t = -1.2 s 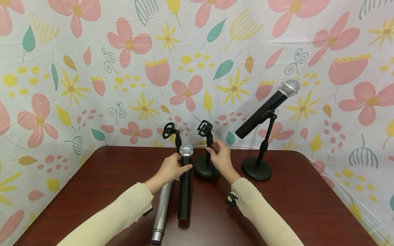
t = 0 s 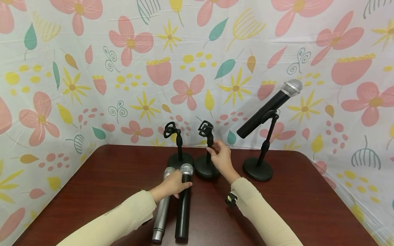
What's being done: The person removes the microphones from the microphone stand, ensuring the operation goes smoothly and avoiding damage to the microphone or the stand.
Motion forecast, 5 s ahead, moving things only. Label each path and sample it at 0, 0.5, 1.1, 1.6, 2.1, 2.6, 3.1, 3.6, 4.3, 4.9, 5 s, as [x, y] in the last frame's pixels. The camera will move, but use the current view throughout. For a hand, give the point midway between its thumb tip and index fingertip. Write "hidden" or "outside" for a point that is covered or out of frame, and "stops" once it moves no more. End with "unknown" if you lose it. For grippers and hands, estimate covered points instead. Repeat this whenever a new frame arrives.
black microphone with silver head: [184, 203] [183, 205] [183, 206] [184, 206] [186, 206] [186, 207] [187, 207] [194, 207] [205, 208] stops
left hand: [193, 181] [193, 186] [193, 184] [192, 184] [193, 181] [194, 181] [192, 179] [193, 173] [199, 170] [211, 186] [211, 187]
right hand: [214, 146] [214, 145] [215, 143] [214, 143] [214, 143] [214, 143] [218, 148] [230, 153] [251, 150] [250, 156] [247, 158]

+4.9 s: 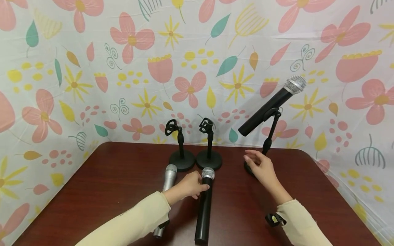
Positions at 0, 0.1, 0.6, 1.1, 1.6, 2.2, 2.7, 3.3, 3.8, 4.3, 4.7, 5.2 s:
black microphone with silver head: [205, 205] [205, 205] [206, 205] [206, 205] [204, 203] [193, 200] [186, 200] [183, 200] [184, 199] [185, 206] stops
left hand: [212, 184] [212, 185] [212, 187] [213, 186] [210, 183] [198, 181] [192, 184] [189, 187] [190, 186] [189, 179] [197, 170] [214, 156]
right hand: [251, 154] [248, 156] [231, 172] [223, 183] [217, 181] [205, 180] [197, 180] [195, 181] [197, 183] [202, 181] [221, 169] [249, 156]

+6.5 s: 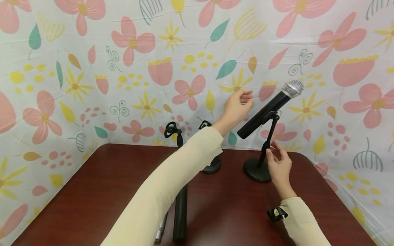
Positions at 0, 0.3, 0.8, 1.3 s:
left hand: [260, 96] [272, 92] [283, 102] [277, 103]

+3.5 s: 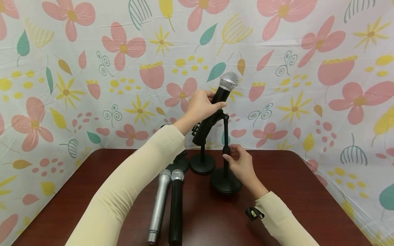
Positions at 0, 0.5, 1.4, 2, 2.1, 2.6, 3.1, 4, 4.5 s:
black microphone with silver head: [215, 109] [212, 105] [201, 121] [201, 151] [200, 156] [198, 178] [195, 193] [193, 204] [192, 204]
left hand: [229, 104] [225, 99] [209, 109] [208, 137] [209, 143] [206, 163] [204, 178] [201, 188] [201, 188]

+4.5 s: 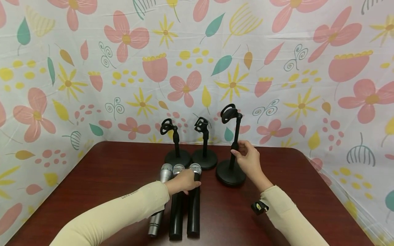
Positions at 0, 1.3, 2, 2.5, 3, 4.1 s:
tall black microphone stand: [235, 147] [236, 138] stops
left hand: [203, 184] [203, 163] [207, 152] [219, 134] [239, 103] [248, 102]
right hand: [240, 147] [242, 138] stops

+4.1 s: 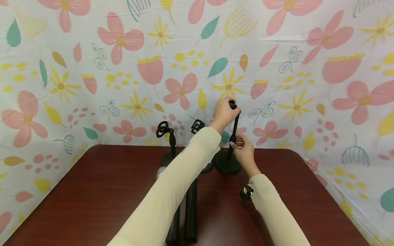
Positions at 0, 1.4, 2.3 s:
left hand: [244, 104] [243, 117] [242, 123]

